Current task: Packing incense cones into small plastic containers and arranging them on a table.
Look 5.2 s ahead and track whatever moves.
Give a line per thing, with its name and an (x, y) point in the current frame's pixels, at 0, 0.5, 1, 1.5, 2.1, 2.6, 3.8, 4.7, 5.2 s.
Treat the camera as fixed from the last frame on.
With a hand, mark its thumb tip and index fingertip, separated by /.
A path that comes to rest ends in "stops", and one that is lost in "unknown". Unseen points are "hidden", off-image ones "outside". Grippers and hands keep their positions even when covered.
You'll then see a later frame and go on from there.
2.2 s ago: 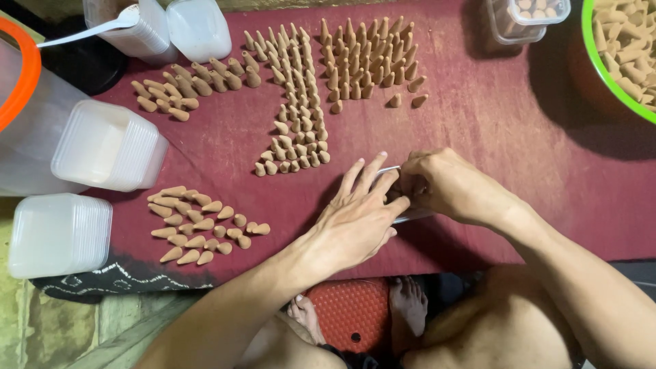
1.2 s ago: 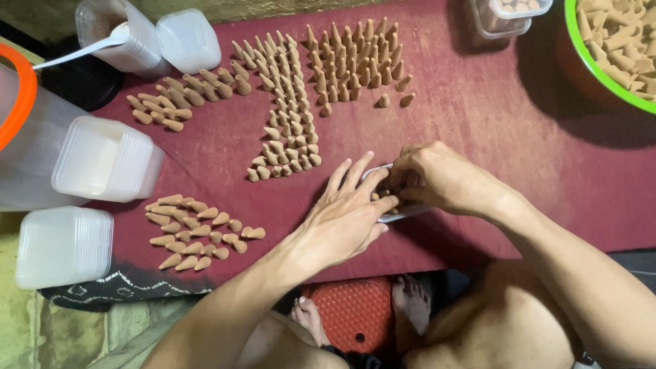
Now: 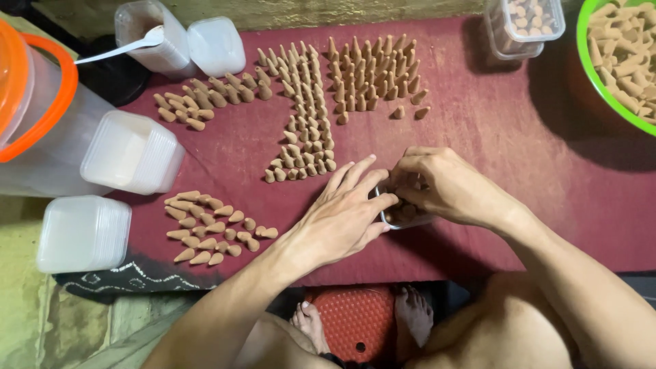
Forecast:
brown incense cone: (195, 124) (195, 124) hidden hidden hidden hidden (345, 166) hidden hidden
left hand: (383, 229)/(392, 202) (326, 200)/(329, 180) (205, 138)/(186, 116) (186, 129)/(172, 108) (184, 127)/(173, 109) (184, 133)/(173, 113) (349, 174)/(351, 159) (390, 193)/(394, 188) (386, 196)/(384, 187)
right hand: (398, 195)/(395, 189) (345, 202)/(334, 179) (265, 184)/(255, 170) (211, 126)/(202, 116) (205, 123)/(206, 112) (210, 136)/(209, 121) (352, 162)/(343, 157) (400, 199)/(394, 186) (401, 204)/(395, 193)

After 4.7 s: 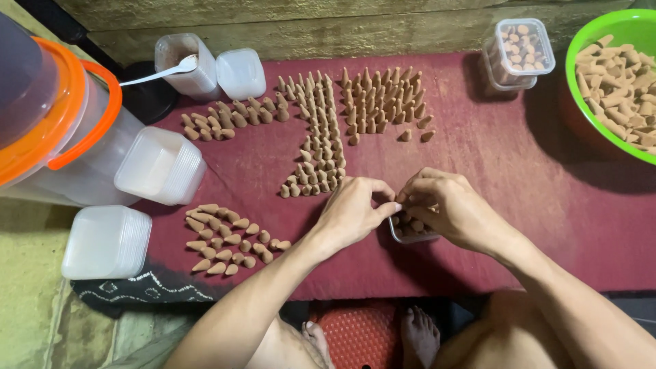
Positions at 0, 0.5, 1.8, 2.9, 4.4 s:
left hand: (397, 209)/(400, 204) (392, 212)/(390, 204) (388, 211)/(388, 202) (396, 217)/(388, 209) (225, 150)/(217, 110)
right hand: (406, 215)/(400, 202) (406, 220)/(401, 209) (407, 217)/(404, 209) (418, 209)/(413, 200) (306, 263)/(298, 249)

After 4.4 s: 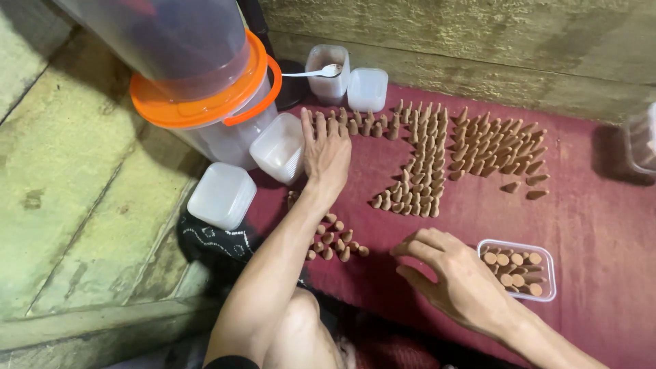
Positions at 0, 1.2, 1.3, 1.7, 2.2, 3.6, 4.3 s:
brown incense cone: hidden (423, 165) (448, 182) (511, 232) (518, 249) hidden hidden
left hand: (334, 149)/(340, 114) (420, 175)/(427, 161) (447, 191)/(452, 175) (507, 236)/(509, 218) (509, 251)/(509, 240) (483, 271)/(481, 263) (482, 273)/(479, 265)
right hand: (397, 270)/(392, 255) (428, 236)/(432, 213) (456, 224)/(469, 192) (500, 238)/(509, 211) (517, 265)/(515, 241) (496, 285)/(490, 275) (496, 279)/(487, 277)

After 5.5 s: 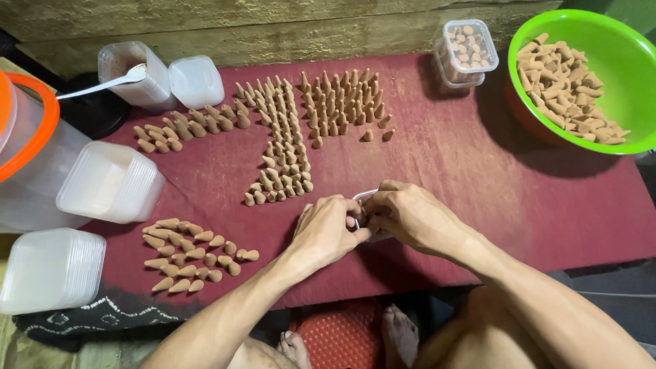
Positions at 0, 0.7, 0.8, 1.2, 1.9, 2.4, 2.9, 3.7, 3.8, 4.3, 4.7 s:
left hand: (368, 235)/(362, 223) (366, 225)/(356, 196) (366, 226)/(358, 198) (368, 225)/(362, 203) (369, 226)/(364, 204) (370, 229)/(365, 206) (367, 227)/(366, 205) (371, 215)/(361, 202) (370, 212)/(359, 202) (332, 177)/(327, 181) (200, 151)/(185, 137)
right hand: (370, 223)/(371, 218) (374, 217)/(376, 213) (375, 214)/(376, 211) (381, 207)/(379, 202) (374, 217)/(378, 216) (379, 217)/(380, 218) (386, 224)/(383, 216) (382, 212)/(384, 206) (378, 210)/(381, 205) (355, 207)/(356, 196) (319, 226)/(316, 211)

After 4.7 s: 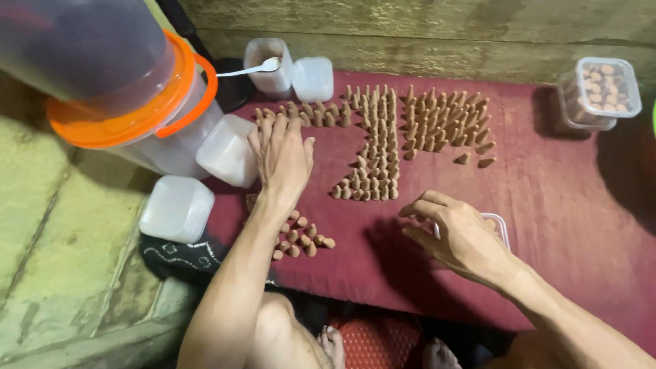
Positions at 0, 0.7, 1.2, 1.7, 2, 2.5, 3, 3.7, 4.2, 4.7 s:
brown incense cone: hidden hidden hidden hidden (311, 126) (403, 173) (443, 200) (484, 220) hidden hidden
left hand: (310, 140)/(301, 126) (281, 129)/(287, 125) (285, 126)/(289, 112) (288, 122)/(291, 106) (310, 129)/(310, 127) (389, 179)/(392, 164) (435, 208)/(438, 194) (468, 234)/(472, 222) (442, 260)/(445, 228) (437, 270)/(445, 236)
right hand: (404, 233)/(403, 219) (368, 252)/(363, 236) (374, 252)/(369, 236) (377, 249)/(373, 235) (383, 238)/(382, 227) (418, 203)/(420, 163) (448, 208)/(446, 187) (477, 228)/(478, 214) (486, 229)/(483, 215) (470, 233)/(466, 219)

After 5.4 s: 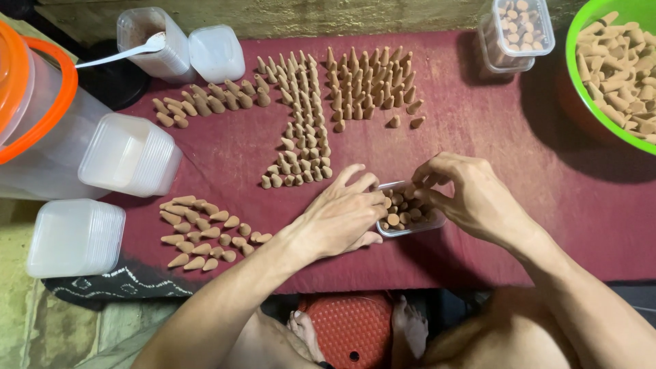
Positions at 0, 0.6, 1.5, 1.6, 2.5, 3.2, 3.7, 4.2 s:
right hand: (412, 198)/(413, 183) (392, 207)/(393, 197) (404, 222)/(403, 214) (398, 227)/(397, 221) (375, 231)/(382, 229) (398, 229)/(381, 235) (396, 221)/(400, 214) (389, 216)/(396, 211)

